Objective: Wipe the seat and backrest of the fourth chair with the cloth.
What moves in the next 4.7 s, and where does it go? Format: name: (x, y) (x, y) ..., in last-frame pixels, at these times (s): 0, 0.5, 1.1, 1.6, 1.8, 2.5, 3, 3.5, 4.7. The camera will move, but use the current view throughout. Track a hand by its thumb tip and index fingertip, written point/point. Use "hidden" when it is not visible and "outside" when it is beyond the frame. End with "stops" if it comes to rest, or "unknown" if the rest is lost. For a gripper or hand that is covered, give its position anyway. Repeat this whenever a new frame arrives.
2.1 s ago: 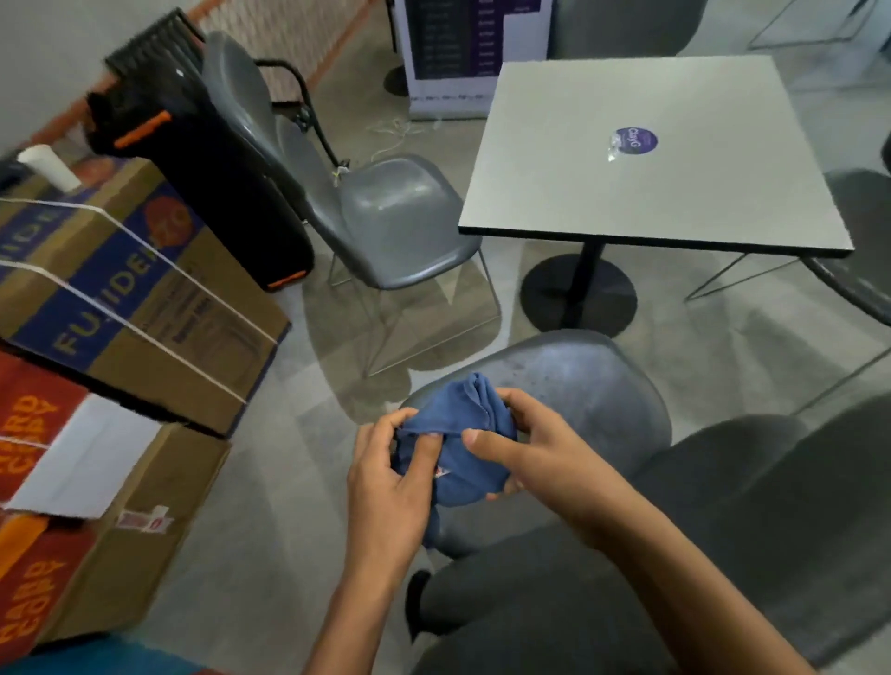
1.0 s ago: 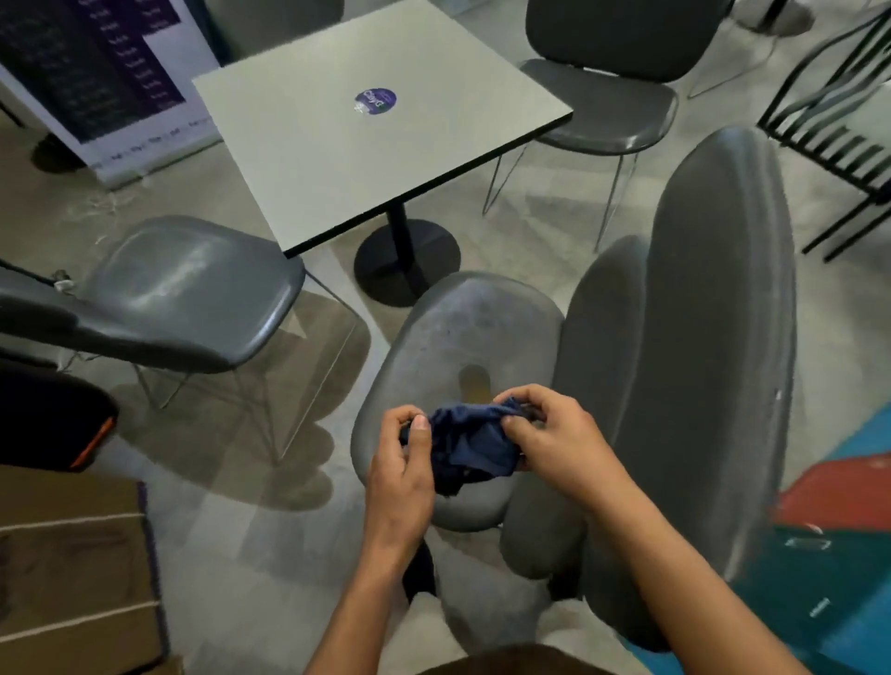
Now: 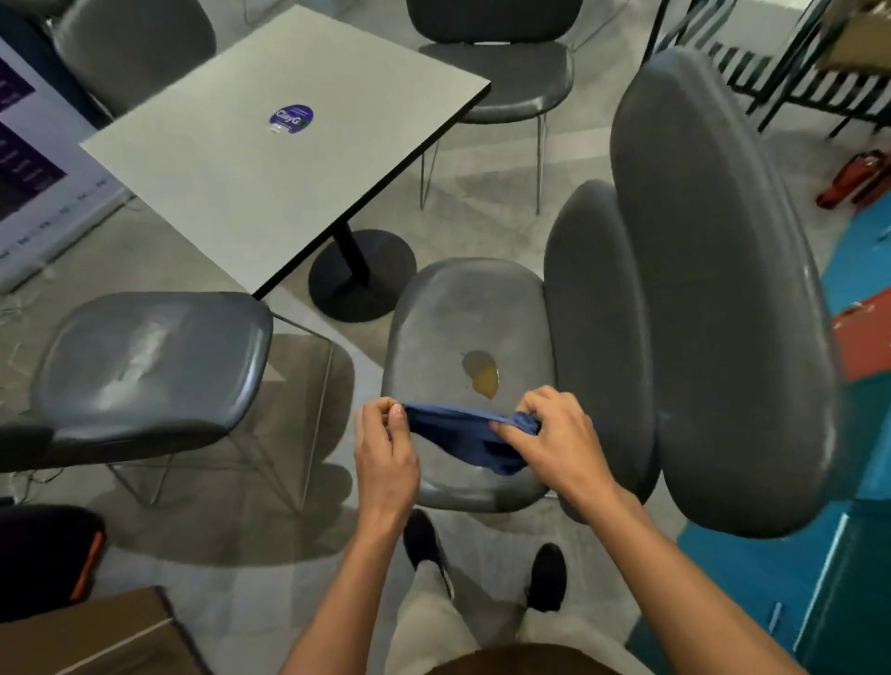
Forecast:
blue cloth: (471, 434) (409, 408) (430, 433) (440, 436) (446, 440) (433, 401) (446, 304) (481, 314) (464, 405)
left hand: (394, 406)/(404, 412) (338, 362)/(347, 369) (368, 385)/(374, 390) (394, 378)/(394, 385) (411, 396)/(408, 389) (448, 392)/(444, 370) (468, 295)/(463, 276) (477, 317)/(481, 299) (459, 412)/(472, 393)
right hand: (496, 422)/(527, 434) (460, 401)/(485, 414) (462, 425)/(487, 439) (473, 416)/(475, 414) (479, 415)/(477, 407) (507, 385)/(520, 371) (509, 381)/(523, 369) (511, 381)/(523, 367) (519, 457)/(534, 447)

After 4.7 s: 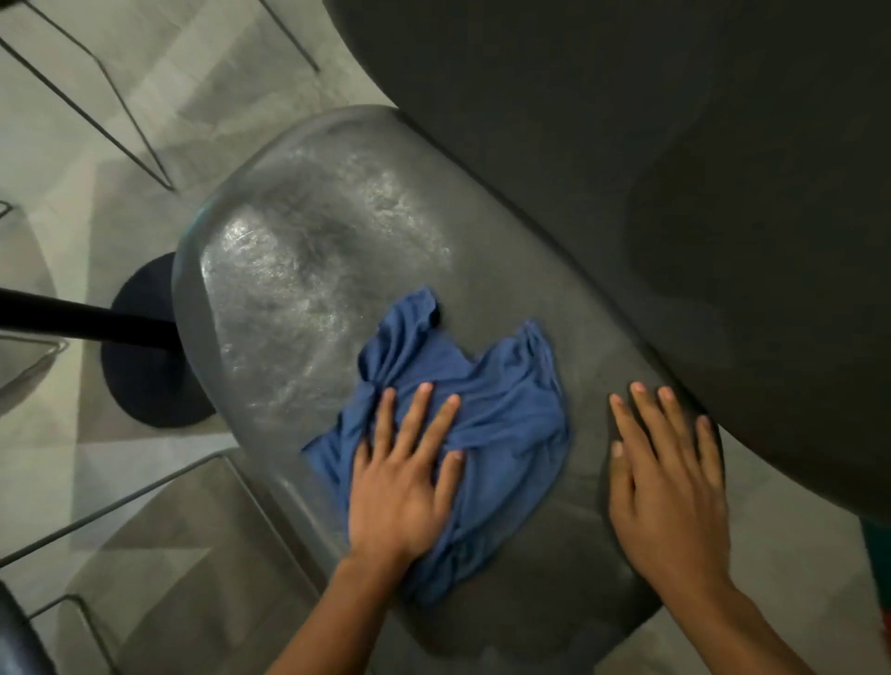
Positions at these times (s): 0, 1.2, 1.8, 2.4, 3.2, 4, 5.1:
blue cloth: (448, 434) (477, 349) (485, 395) (588, 500) (520, 368) (448, 308) (368, 261)
left hand: (453, 454)/(443, 400) (550, 336)/(528, 284) (534, 381)/(506, 330) (464, 555)/(463, 511) (278, 385)/(242, 364) stops
right hand: (626, 445)/(627, 398) (674, 484)/(671, 433) (699, 488)/(695, 431) (592, 491)/(621, 431) (437, 286)/(458, 238) (466, 360)/(491, 302) (341, 283)/(365, 262)

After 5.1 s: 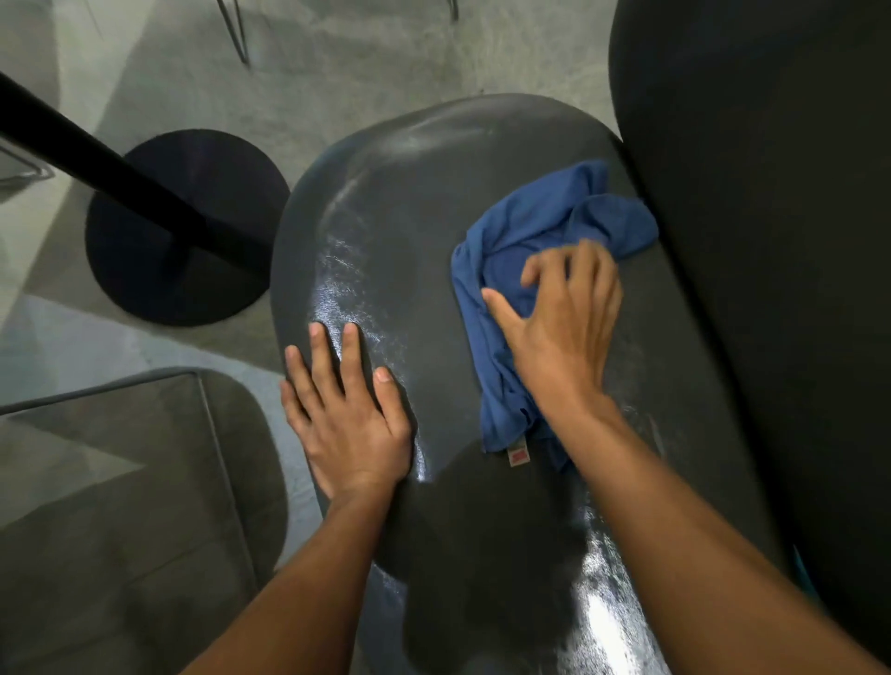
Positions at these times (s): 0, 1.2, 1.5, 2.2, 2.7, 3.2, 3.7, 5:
blue cloth: (536, 285) (566, 272) (596, 382) (544, 281) (518, 272) (523, 350) (491, 417) (450, 382)
left hand: (375, 375)/(339, 332) (375, 376)/(338, 333) (374, 376)/(337, 334) (375, 374)/(339, 332) (375, 374)/(339, 330) (374, 375)/(339, 332) (367, 376)/(350, 333) (523, 373)/(472, 329)
right hand: (491, 293)/(531, 285) (543, 238)/(587, 214) (584, 388)/(621, 351) (512, 249)/(552, 218) (484, 252)/(512, 204) (484, 321)/(506, 275) (470, 472)/(474, 414) (585, 484)/(601, 434)

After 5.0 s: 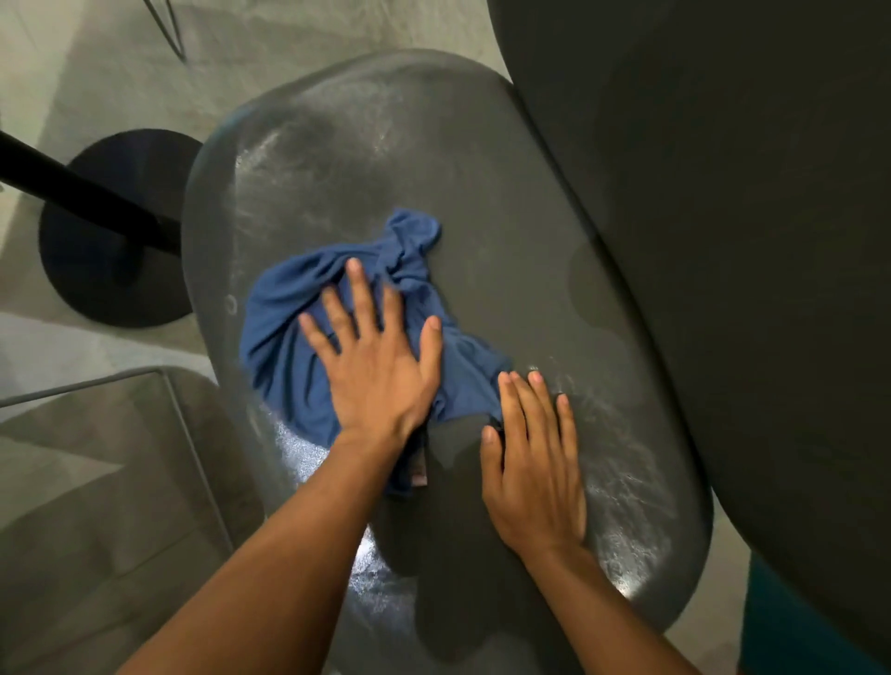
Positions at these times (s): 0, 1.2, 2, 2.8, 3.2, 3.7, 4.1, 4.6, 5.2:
blue cloth: (365, 341) (327, 271) (494, 354) (598, 522) (553, 560) (560, 556) (416, 410) (496, 541) (553, 508)
left hand: (433, 324)/(386, 289) (410, 269)/(367, 226) (555, 378)/(535, 318) (690, 607)/(689, 532) outside/(552, 604) (538, 657)/(548, 581) (455, 410)/(432, 356) (472, 567)/(476, 491) (558, 556)/(566, 484)
right hand: (497, 425)/(513, 376) (514, 433)/(515, 388) (652, 601)/(706, 569) (704, 643)/(691, 591) (678, 652)/(690, 605) (682, 625)/(713, 582) (652, 611)/(691, 567) (672, 621)/(709, 575) (664, 623)/(712, 577)

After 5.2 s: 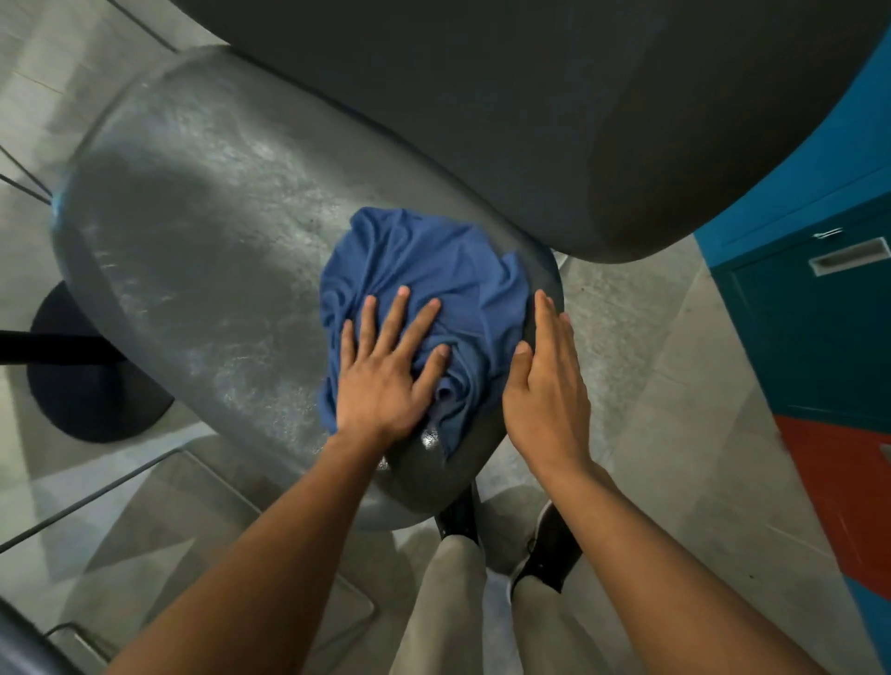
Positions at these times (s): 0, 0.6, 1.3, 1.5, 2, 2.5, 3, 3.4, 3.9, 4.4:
blue cloth: (422, 320) (453, 345) (442, 346) (412, 364) (414, 359) (456, 334) (437, 322) (337, 344) (370, 224) (355, 305)
left hand: (441, 349)/(427, 300) (469, 399)/(457, 347) (465, 395)/(444, 342) (404, 388)/(376, 338) (406, 405)/(391, 354) (483, 387)/(478, 333) (486, 329)/(468, 283) (352, 323)/(324, 290) (388, 218)/(367, 192) (350, 311)/(330, 275)
right hand: (524, 342)/(543, 290) (544, 370)/(550, 309) (534, 400)/(544, 338) (527, 392)/(538, 330) (514, 391)/(531, 332) (517, 396)/(530, 341) (513, 395)/(534, 339) (519, 381)/(536, 328) (497, 387)/(530, 349) (497, 387)/(534, 349)

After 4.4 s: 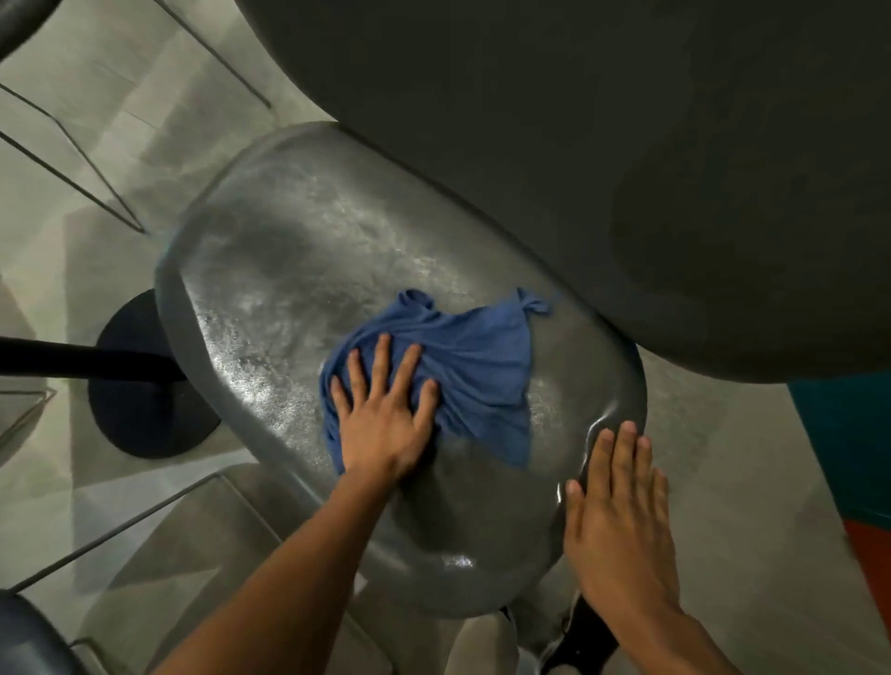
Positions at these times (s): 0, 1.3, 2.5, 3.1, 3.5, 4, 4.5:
blue cloth: (432, 376) (306, 364) (389, 327) (377, 365) (322, 431) outside hidden
left hand: (428, 383)/(409, 343) (317, 356)/(275, 335) (380, 427)/(374, 392) (325, 489)/(323, 459) (170, 550)/(183, 522) outside unknown
right hand: (577, 483)/(614, 443) (429, 416)/(470, 348) (438, 402)/(461, 359) (463, 424)/(468, 419) (499, 506)/(486, 503) (618, 648)/(552, 645) unknown

